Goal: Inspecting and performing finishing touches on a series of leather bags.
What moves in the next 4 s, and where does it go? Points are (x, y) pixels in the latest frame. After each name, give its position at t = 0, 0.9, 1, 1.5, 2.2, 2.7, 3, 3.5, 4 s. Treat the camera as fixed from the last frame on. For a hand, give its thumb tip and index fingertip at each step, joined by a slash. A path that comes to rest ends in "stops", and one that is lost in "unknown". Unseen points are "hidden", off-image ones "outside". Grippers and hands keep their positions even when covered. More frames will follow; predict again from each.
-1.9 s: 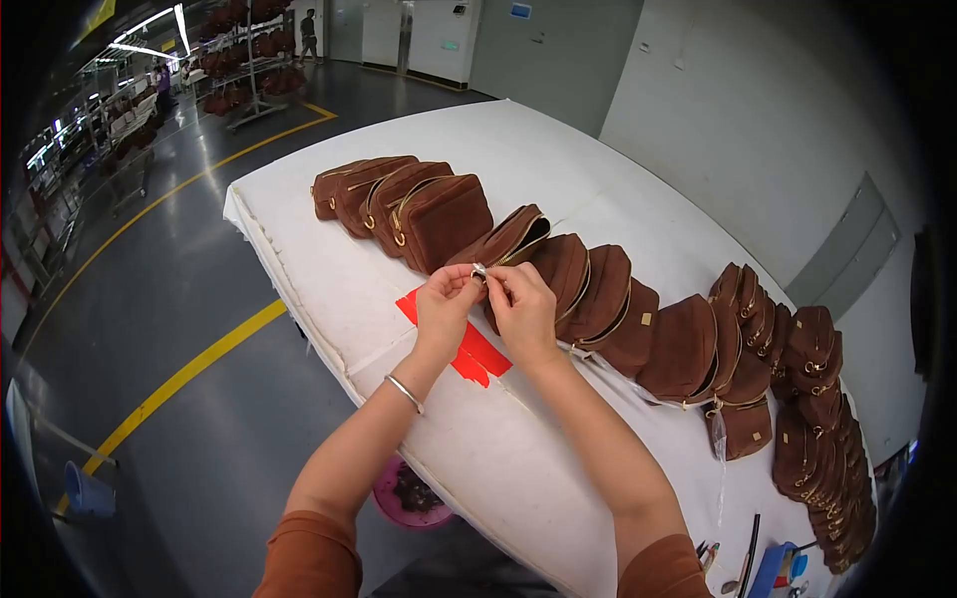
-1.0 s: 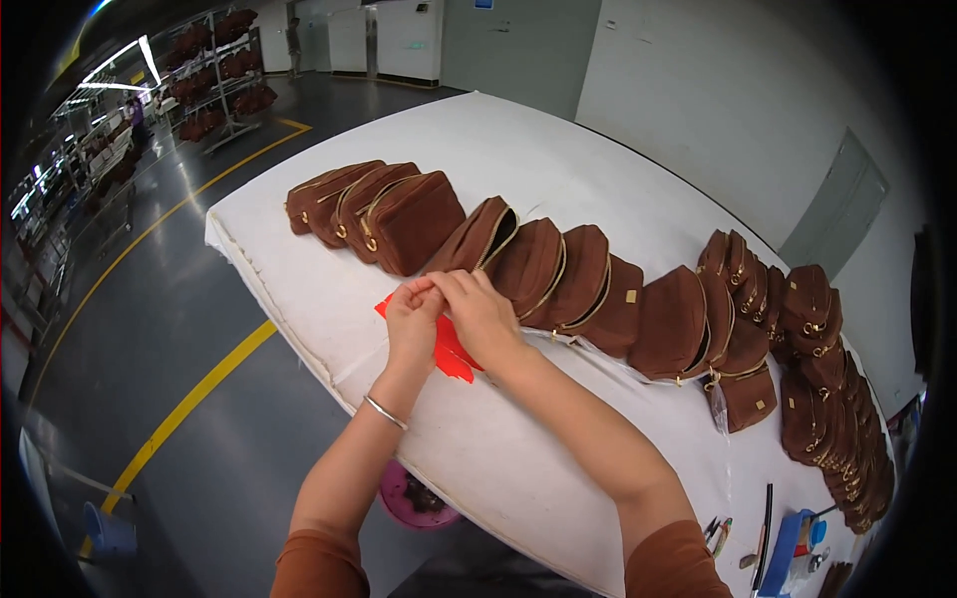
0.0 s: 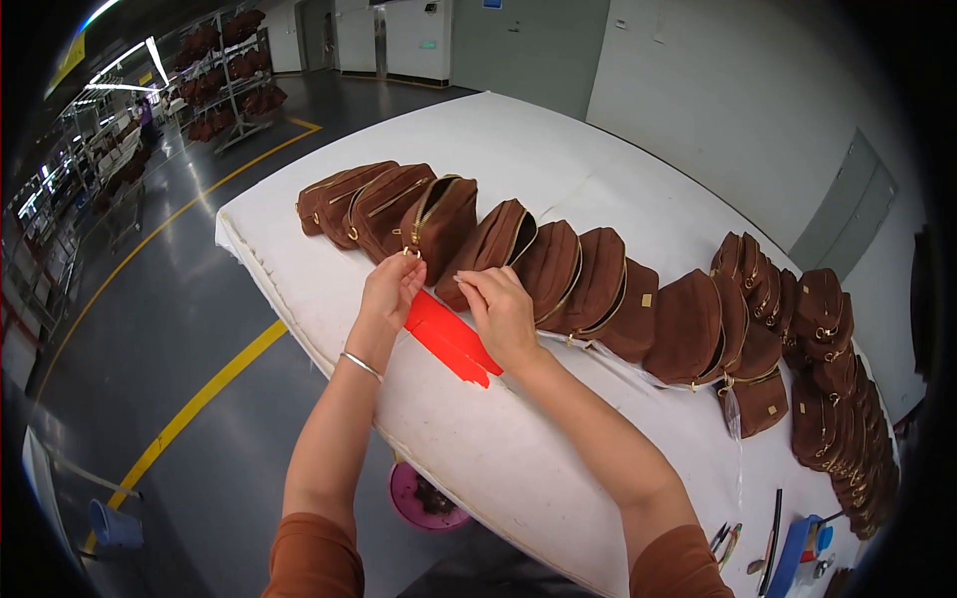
brown pouch with gold zipper: (440, 224) (464, 242) (464, 244) (464, 240) (456, 245) stops
left hand: (410, 255)/(410, 254) (427, 294)/(438, 286) (423, 294)/(437, 286) (437, 299)/(457, 292) (437, 298)/(460, 293) (435, 301)/(452, 296) (442, 304)/(451, 298) (417, 300)/(425, 297) (418, 296)/(425, 297)
right hand: (467, 286)/(467, 280) (452, 309)/(452, 301) (452, 314)/(454, 301) (443, 303)/(446, 296) (452, 310)/(453, 297) (449, 327)/(443, 309) (457, 317)/(453, 301) (456, 310)/(453, 297) (450, 307)/(445, 290)

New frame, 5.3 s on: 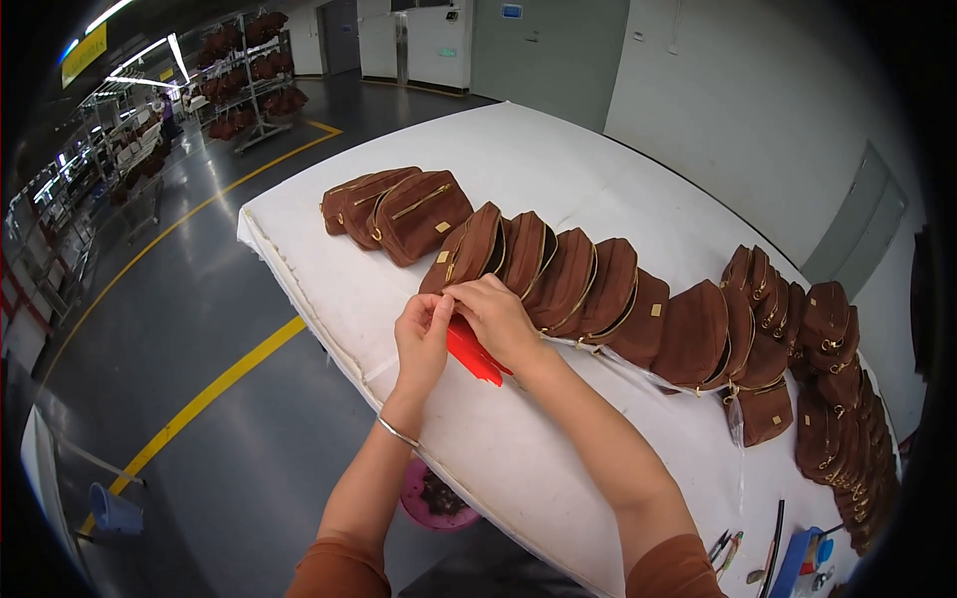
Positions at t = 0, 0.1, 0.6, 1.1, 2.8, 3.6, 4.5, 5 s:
bunch of brown pouches strung on a plastic strip: (636, 315) (636, 315) (636, 315) (636, 315) (636, 315) (611, 306) (623, 301) (617, 310)
brown pouch with gold zipper: (423, 215) (423, 215) (425, 214) (449, 223) (429, 274) stops
clear plastic strip: (628, 369) (633, 371) (633, 370) (636, 369) (626, 368) (571, 339) (558, 335) (569, 339)
left hand: (445, 298)/(448, 303) (436, 283)/(440, 288) (367, 223)/(372, 231) (425, 246)/(425, 246) (438, 319)/(450, 317) (443, 322)/(451, 330) (433, 320)/(447, 338) (439, 325)/(450, 342)
right hand: (457, 308)/(450, 297) (465, 305)/(460, 296) (466, 300)/(466, 293) (488, 274)/(484, 274) (465, 336)/(457, 323) (571, 237)/(575, 236) (595, 323)/(600, 325) (577, 252)/(581, 249)

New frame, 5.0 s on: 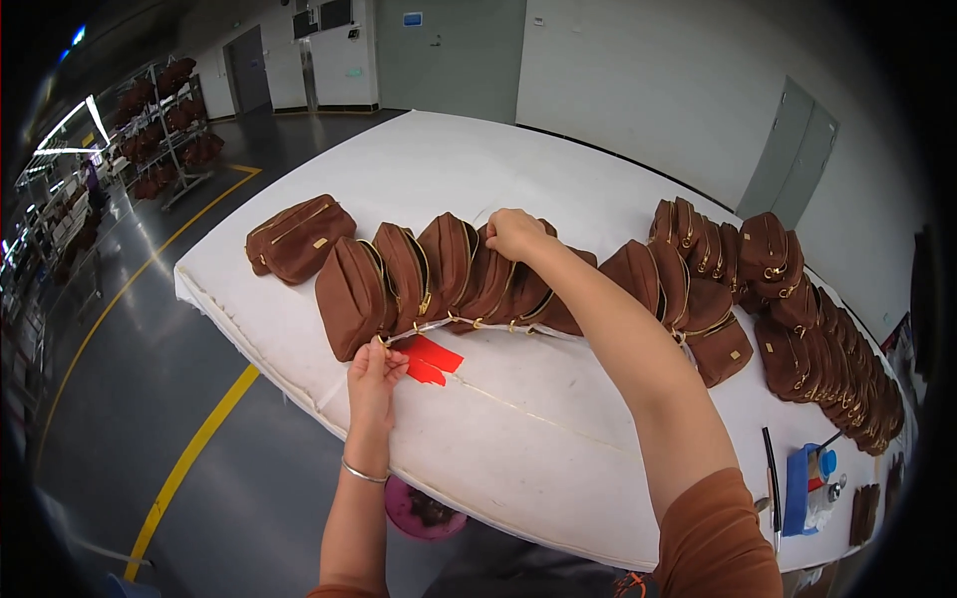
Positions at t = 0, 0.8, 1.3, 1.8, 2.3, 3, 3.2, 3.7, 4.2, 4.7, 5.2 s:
bunch of brown pouches strung on a plastic strip: (546, 289) (558, 289) (557, 285) (543, 310) (510, 363) (537, 345) (527, 342) (544, 340) stops
clear plastic strip: (501, 326) (553, 332) (561, 333) (630, 263) (546, 374) (578, 348) (564, 336) (596, 332) stops
left hand: (373, 340)/(388, 354) (367, 340)/(380, 349) (361, 286)/(367, 302) (304, 60)/(298, 62) outside (670, 72)/(658, 101) (653, 202)/(644, 207) (677, 231)/(668, 269) (656, 249)/(662, 243) (652, 230)/(653, 226) (646, 255)/(658, 248)
right hand: (493, 242)/(496, 238) (476, 424)/(504, 418) (699, 379)/(703, 369) (808, 275)/(804, 278) (724, 301)/(726, 298) (630, 156)/(615, 176) (639, 161)/(631, 170) (673, 187)/(656, 175) (652, 247)/(634, 247) (677, 220)/(664, 205) (651, 248)/(634, 258)

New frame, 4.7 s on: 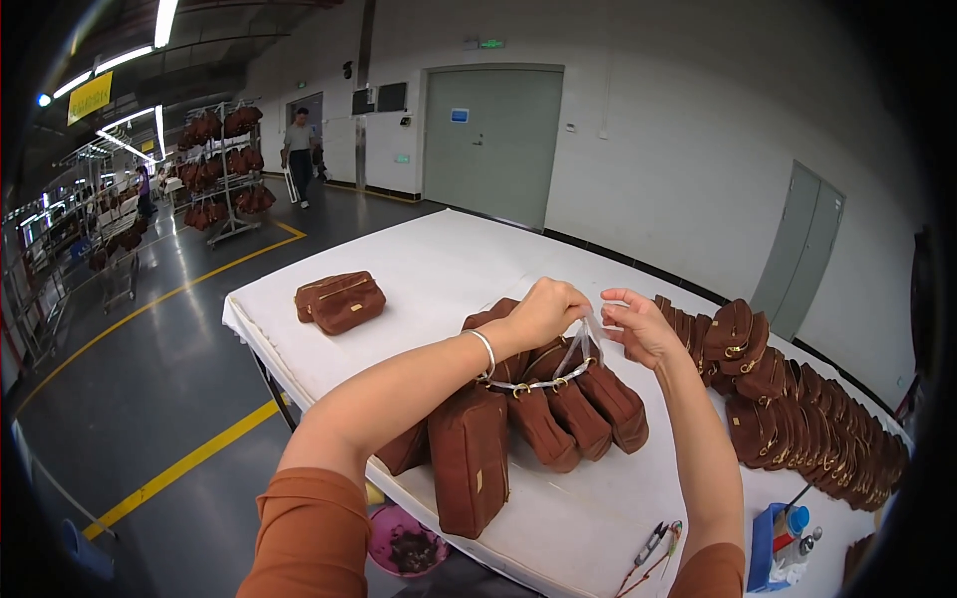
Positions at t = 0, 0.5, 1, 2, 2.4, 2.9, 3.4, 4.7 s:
left hand: (584, 312)/(587, 310) (577, 330)/(588, 325) (563, 320)/(552, 329) (588, 333)/(589, 334) (573, 340)/(578, 336) (578, 327)/(574, 320) (568, 362)/(557, 355) (568, 367)/(556, 374)
right hand: (606, 304)/(600, 295) (585, 325)/(573, 333) (611, 345)/(614, 353) (594, 337)/(594, 333) (585, 338)/(571, 336) (587, 333)/(576, 335) (588, 344)/(583, 347) (574, 356)/(573, 341)

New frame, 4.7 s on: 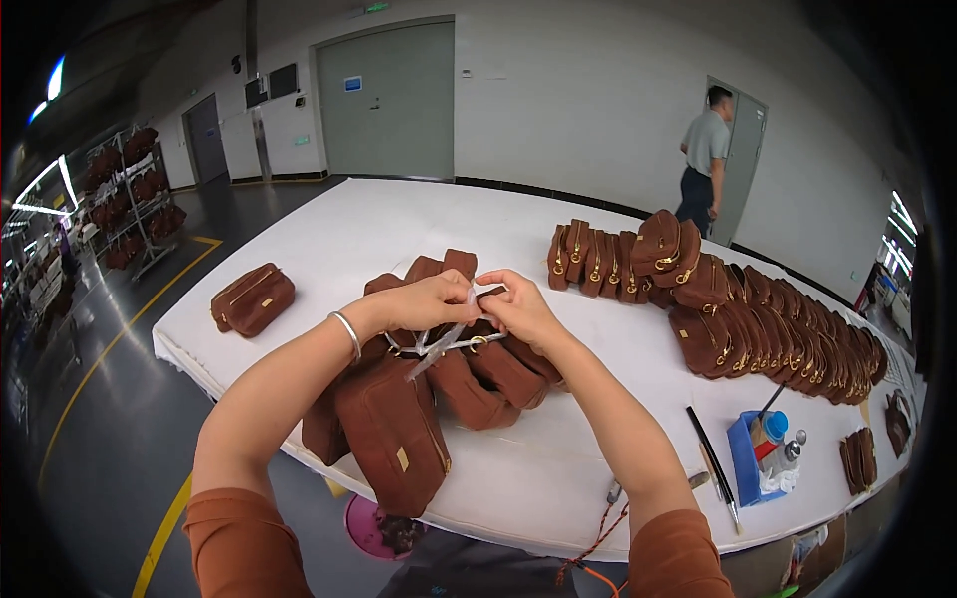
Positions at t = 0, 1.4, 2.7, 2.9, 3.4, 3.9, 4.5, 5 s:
bunch of brown pouches strung on a plastic strip: (434, 374) (431, 322) (460, 318) (446, 337) (482, 304) (477, 306) (454, 235) (405, 184)
clear plastic strip: (453, 345) (455, 329) (428, 283) (429, 304) (459, 294) (456, 324) (445, 258) (394, 147)
left hand: (476, 315)/(467, 325) (391, 425)/(334, 363) (421, 314)/(395, 287) (346, 323)/(341, 297) (467, 294)/(464, 275) (471, 320)/(466, 288) (439, 210)/(435, 212) (382, 129)/(375, 136)
right hand: (482, 302)/(478, 286) (472, 250)/(479, 260) outside outside (750, 590)/(753, 592) (816, 466)/(820, 461) (665, 255)/(659, 251) (556, 250)/(550, 242)

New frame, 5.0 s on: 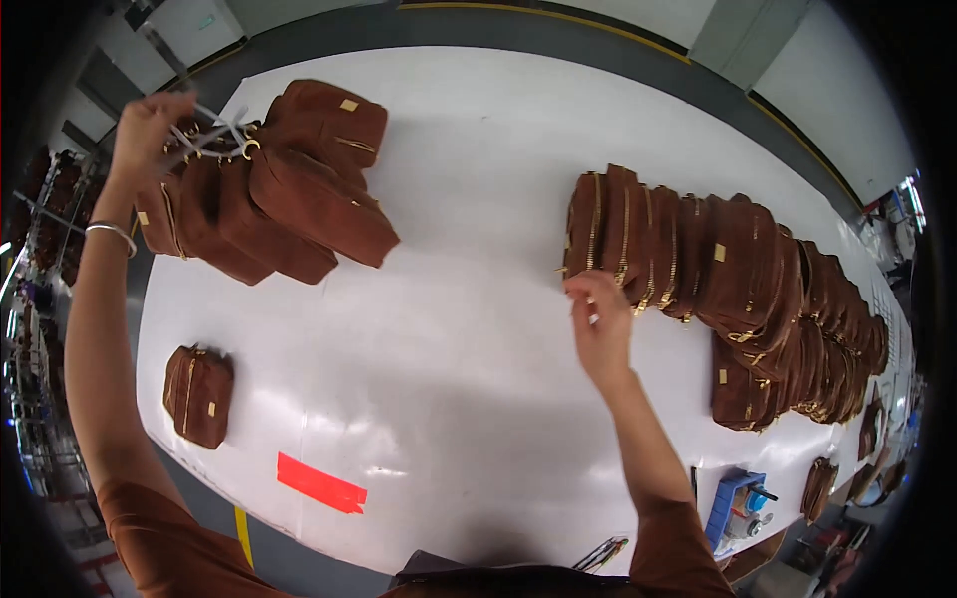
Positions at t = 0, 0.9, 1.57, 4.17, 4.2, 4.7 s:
bunch of brown pouches strung on a plastic strip: (269, 187) (335, 172) stops
clear plastic strip: (214, 139) (276, 149) (276, 149) hidden hidden hidden
stack of brown zippered pouches: (691, 254) (691, 254) (683, 264) (577, 352) stops
left hand: (187, 96)/(186, 109) (440, 159)/(415, 125) (647, 173)/(604, 143) (565, 468)/(540, 423) (567, 469)/(539, 425) (557, 462)/(526, 420)
right hand: (580, 294)/(572, 284) (799, 339)/(805, 332) (778, 283)/(785, 275) outside outside (523, 569)/(524, 570)

